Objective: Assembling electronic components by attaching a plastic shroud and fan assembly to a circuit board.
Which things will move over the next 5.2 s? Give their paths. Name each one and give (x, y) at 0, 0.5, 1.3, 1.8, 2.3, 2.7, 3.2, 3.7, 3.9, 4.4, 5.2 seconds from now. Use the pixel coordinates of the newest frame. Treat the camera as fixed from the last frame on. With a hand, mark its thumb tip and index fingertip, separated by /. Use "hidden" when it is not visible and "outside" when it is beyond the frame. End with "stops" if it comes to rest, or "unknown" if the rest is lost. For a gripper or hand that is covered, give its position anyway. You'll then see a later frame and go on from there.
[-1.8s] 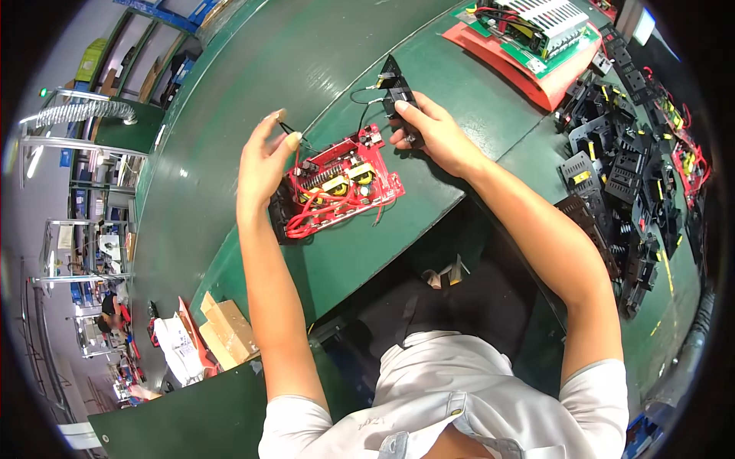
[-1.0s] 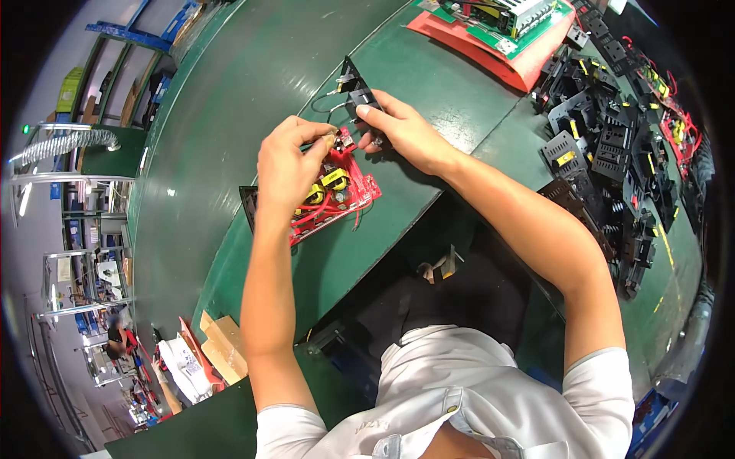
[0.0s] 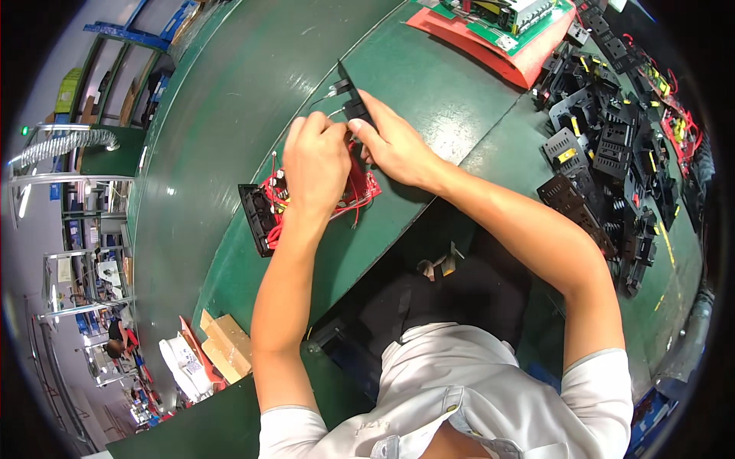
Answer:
black plastic end panel with sockets: (353, 98) (354, 93) (358, 94) (357, 104) (357, 102) (364, 99) (359, 100) (356, 112) stops
black wire with connector: (328, 132) (312, 136) (313, 97) (323, 96) (317, 101) (321, 101) (321, 96) (323, 106) (322, 109) (323, 105) (327, 106)
left hand: (341, 133)/(342, 129) (301, 150)/(299, 130) (323, 98)/(308, 87) (320, 91)/(312, 87) (309, 101)/(309, 92) (322, 101)/(308, 95) (317, 100)/(309, 94) (322, 116)/(322, 100) stops
right hand: (354, 121)/(355, 94) (355, 114)/(351, 90) (353, 118)/(360, 85) (350, 128)/(359, 73) (351, 123)/(348, 72) (355, 121)/(355, 72) (351, 124)/(350, 70) (350, 132)/(343, 80) stops

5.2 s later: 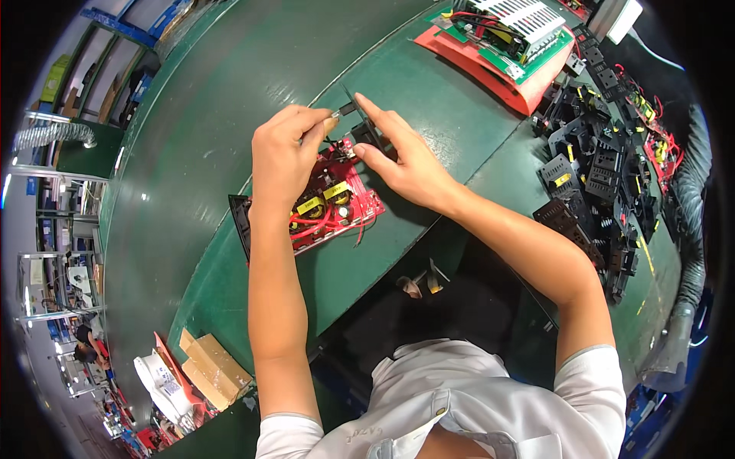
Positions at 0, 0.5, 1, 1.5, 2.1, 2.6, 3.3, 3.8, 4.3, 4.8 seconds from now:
red wire with connector: (361, 234) (361, 234) (361, 234) (379, 175) (387, 166) (386, 168) (382, 150) (358, 166) (363, 152) (362, 155)
left hand: (324, 123)/(325, 113) (315, 133)/(305, 108) (275, 157)/(270, 124) (335, 175)/(336, 131) (385, 170)/(387, 141) (364, 158)/(385, 127) (380, 151)/(381, 142) (366, 147)/(365, 134) (362, 155)/(359, 145) (369, 153)/(370, 139)
right hand: (357, 149)/(357, 92) (365, 138)/(363, 93) (383, 223)/(354, 204) (393, 162)/(393, 159) (402, 144)/(399, 131) (395, 149)/(396, 141) (405, 158)/(405, 140) (524, 307)/(528, 300) (511, 309)/(507, 313) (529, 289)/(539, 280)

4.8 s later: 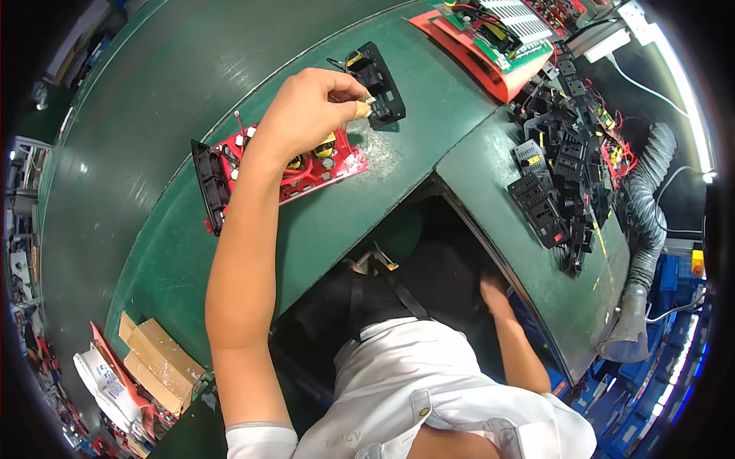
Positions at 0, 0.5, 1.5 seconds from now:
black plastic end panel with sockets: (378, 84) (378, 84) (380, 58)
left hand: (371, 105)/(370, 94) (363, 109)/(362, 96) (354, 107)/(350, 97)
right hand: (483, 271)/(492, 263) (401, 128)/(415, 95) (380, 104)/(379, 76)

